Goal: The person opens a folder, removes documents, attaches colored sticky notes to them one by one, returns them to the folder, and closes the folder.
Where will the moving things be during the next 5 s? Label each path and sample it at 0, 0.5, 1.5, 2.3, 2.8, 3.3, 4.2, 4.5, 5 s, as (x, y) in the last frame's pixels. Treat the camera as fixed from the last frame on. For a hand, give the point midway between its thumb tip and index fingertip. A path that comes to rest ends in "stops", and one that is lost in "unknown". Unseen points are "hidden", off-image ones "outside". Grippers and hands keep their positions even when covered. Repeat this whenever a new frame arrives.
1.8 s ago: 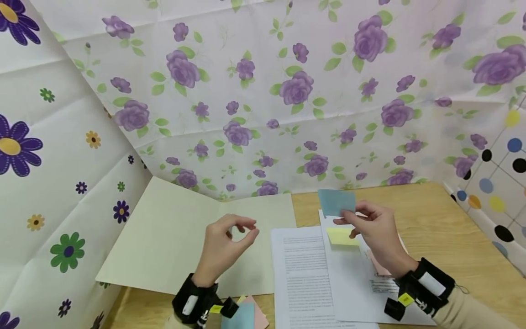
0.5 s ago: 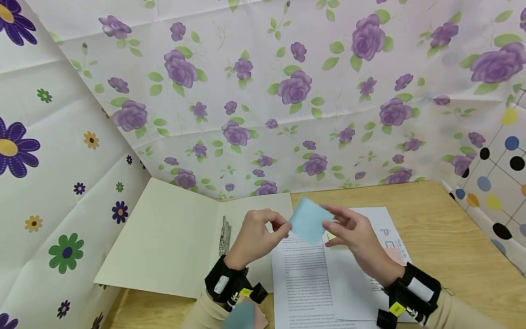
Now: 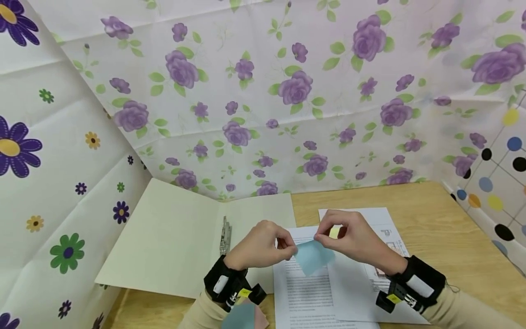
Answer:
blue sticky note: (313, 257) (308, 251) (300, 261) (299, 265) (293, 269) (297, 266) stops
left hand: (290, 249) (286, 239) (280, 249) (279, 252) (280, 251) (280, 250) (276, 247) (266, 242) (250, 246)
right hand: (311, 234) (311, 231) (302, 245) (305, 249) (292, 261) (304, 265) (331, 223) (383, 213) (406, 227)

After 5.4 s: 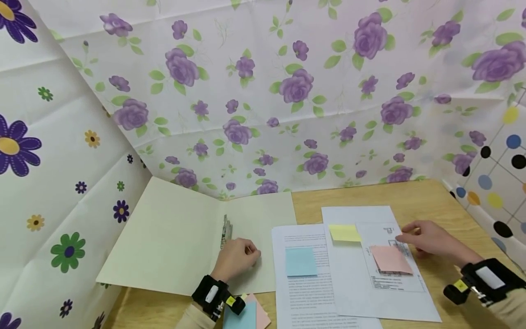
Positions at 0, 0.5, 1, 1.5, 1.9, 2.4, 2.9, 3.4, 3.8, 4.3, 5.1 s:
white document with yellow and pink sticky notes: (373, 260) (354, 268) (355, 268) (355, 269) (356, 265) (358, 255) (331, 267) (319, 275) stops
left hand: (256, 251) (266, 258) (273, 263) (274, 265) (273, 267) (271, 266) (266, 265) (267, 266) (268, 264) (268, 270) (270, 272)
right hand: (394, 231) (372, 242) (375, 241) (363, 241) (363, 237) (365, 227) (338, 241) (328, 254) (338, 244) (366, 233) (337, 242)

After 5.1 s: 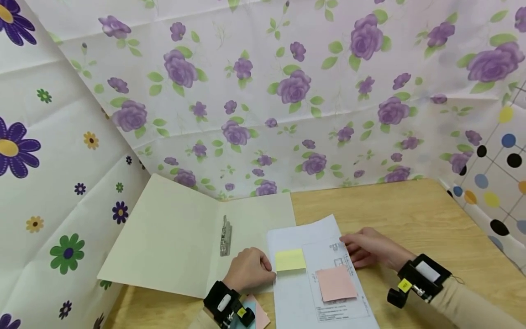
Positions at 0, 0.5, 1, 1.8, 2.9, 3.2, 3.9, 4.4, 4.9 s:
white document with yellow and pink sticky notes: (321, 275) (320, 272) (318, 272) (340, 248) (363, 241) (371, 240) (352, 229) (340, 237) (334, 240)
cream folder with metal clip: (215, 239) (215, 239) (215, 239) (216, 241) (245, 239) (271, 239) (278, 239) stops
left hand: (269, 272) (269, 273) (270, 272) (216, 250) (244, 257) (268, 258) (277, 259) stops
right hand: (335, 242) (319, 241) (323, 243) (346, 217) (371, 208) (379, 207) (354, 197) (348, 210) (339, 214)

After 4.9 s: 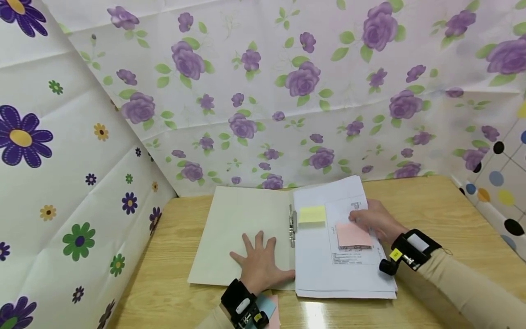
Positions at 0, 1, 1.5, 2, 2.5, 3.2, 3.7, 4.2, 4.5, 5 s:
white document with yellow and pink sticky notes: (340, 236) (338, 236) (337, 235) (337, 237) (338, 237) (333, 225) stops
left hand: (282, 252) (294, 269) (299, 281) (299, 281) (298, 279) (303, 276) stops
right hand: (346, 210) (345, 208) (342, 206) (346, 212) (345, 197) (292, 205) (291, 208) (291, 206) (281, 207) (286, 229)

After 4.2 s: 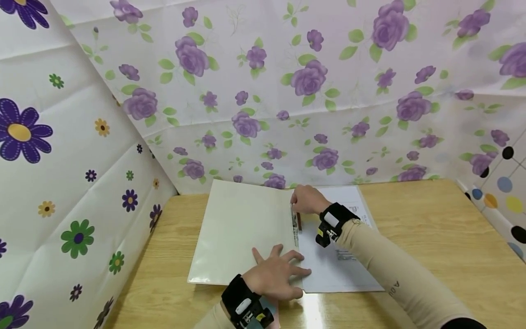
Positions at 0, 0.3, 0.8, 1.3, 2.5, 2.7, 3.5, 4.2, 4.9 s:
left hand: (304, 279) (304, 280) (304, 280) (305, 280) (304, 280) (303, 280) (205, 209) unknown
right hand: (293, 207) (283, 208) (288, 231) (296, 239) (296, 250) (295, 247) (294, 243) (292, 245) (298, 243)

